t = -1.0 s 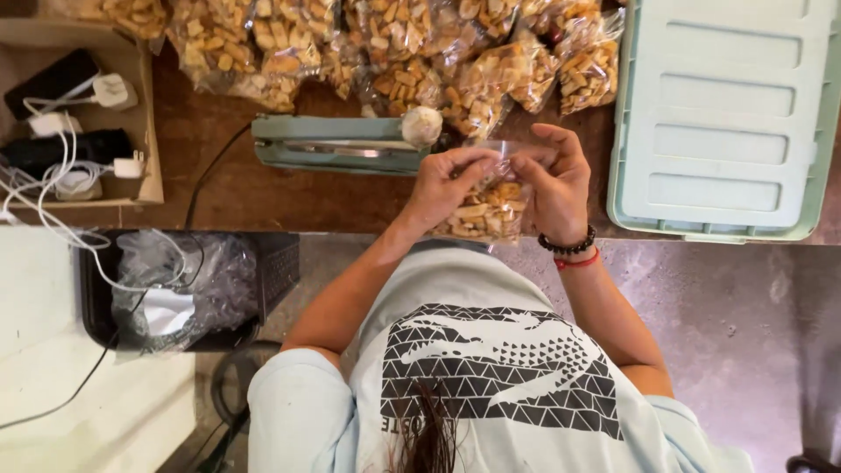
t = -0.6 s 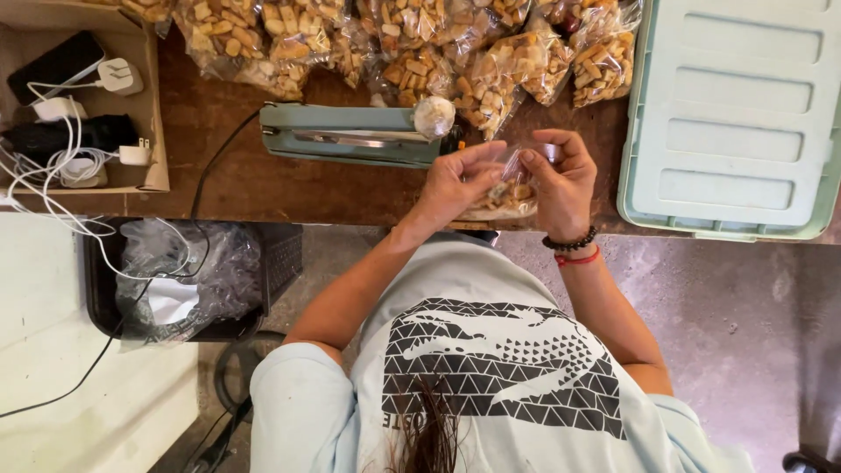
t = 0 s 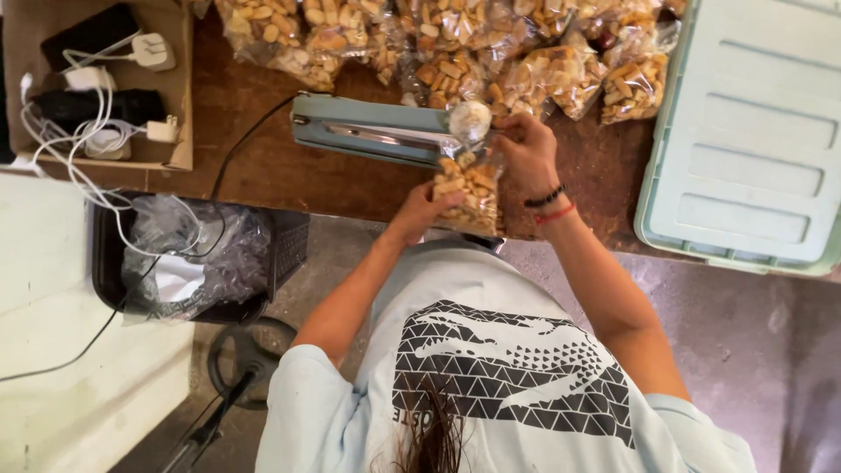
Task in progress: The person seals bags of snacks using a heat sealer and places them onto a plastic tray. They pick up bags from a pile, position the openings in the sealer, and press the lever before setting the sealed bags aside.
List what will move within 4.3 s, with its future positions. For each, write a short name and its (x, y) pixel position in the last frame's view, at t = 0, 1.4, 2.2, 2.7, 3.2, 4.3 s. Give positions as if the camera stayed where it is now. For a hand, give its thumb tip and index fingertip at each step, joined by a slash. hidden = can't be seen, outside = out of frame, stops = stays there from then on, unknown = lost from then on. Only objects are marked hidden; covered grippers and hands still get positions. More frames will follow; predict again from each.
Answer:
clear bag of snacks: (469, 191) (405, 166) (396, 178) (392, 209) hidden hidden
teal heat sealer with lever: (381, 127) (360, 119) (366, 134) (344, 203) stops
black power cord with plug: (113, 317) (113, 317) (113, 317) (113, 317) (113, 317) (262, 269)
left hand: (459, 197)/(462, 186) (403, 180)/(398, 166) (392, 197)/(392, 181) (393, 233)/(386, 200) (42, 287)/(28, 301) (328, 211)/(328, 206)
right hand: (498, 137)/(499, 128) (458, 99)/(445, 92) (445, 80)/(442, 78) (422, 205)/(418, 196) (410, 14)/(405, 23) (486, 226)/(479, 216)

